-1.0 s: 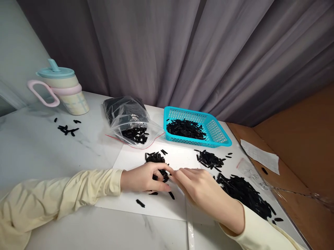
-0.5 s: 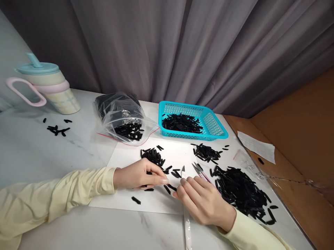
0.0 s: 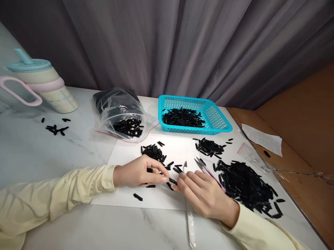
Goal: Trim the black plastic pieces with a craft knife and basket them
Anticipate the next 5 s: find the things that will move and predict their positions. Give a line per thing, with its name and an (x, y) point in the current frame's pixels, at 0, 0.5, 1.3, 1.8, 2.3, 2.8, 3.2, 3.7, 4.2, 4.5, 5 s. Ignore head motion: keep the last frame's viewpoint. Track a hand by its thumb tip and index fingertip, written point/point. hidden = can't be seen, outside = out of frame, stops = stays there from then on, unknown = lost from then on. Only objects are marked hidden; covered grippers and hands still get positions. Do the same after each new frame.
small black plastic piece: (173, 181) (173, 178) (170, 179) (170, 181) (169, 181) (169, 180) (167, 180) (168, 176) stops
left hand: (168, 180)/(168, 182) (168, 179)/(168, 179) (167, 181)/(165, 179) (168, 183)/(164, 181) (166, 184)/(164, 181) (167, 182)/(164, 179) (167, 182)/(165, 179) (167, 180)/(172, 175) (167, 180)/(173, 177) stops
right hand: (176, 187)/(176, 182) (181, 183)/(175, 176) (176, 184)/(172, 185) (172, 182)/(174, 187) (172, 183)/(175, 188) (171, 184)/(168, 186) (172, 181)/(166, 188) (173, 178)/(171, 189) (172, 180)/(170, 193) (172, 180)/(170, 193) (179, 181)/(175, 183)

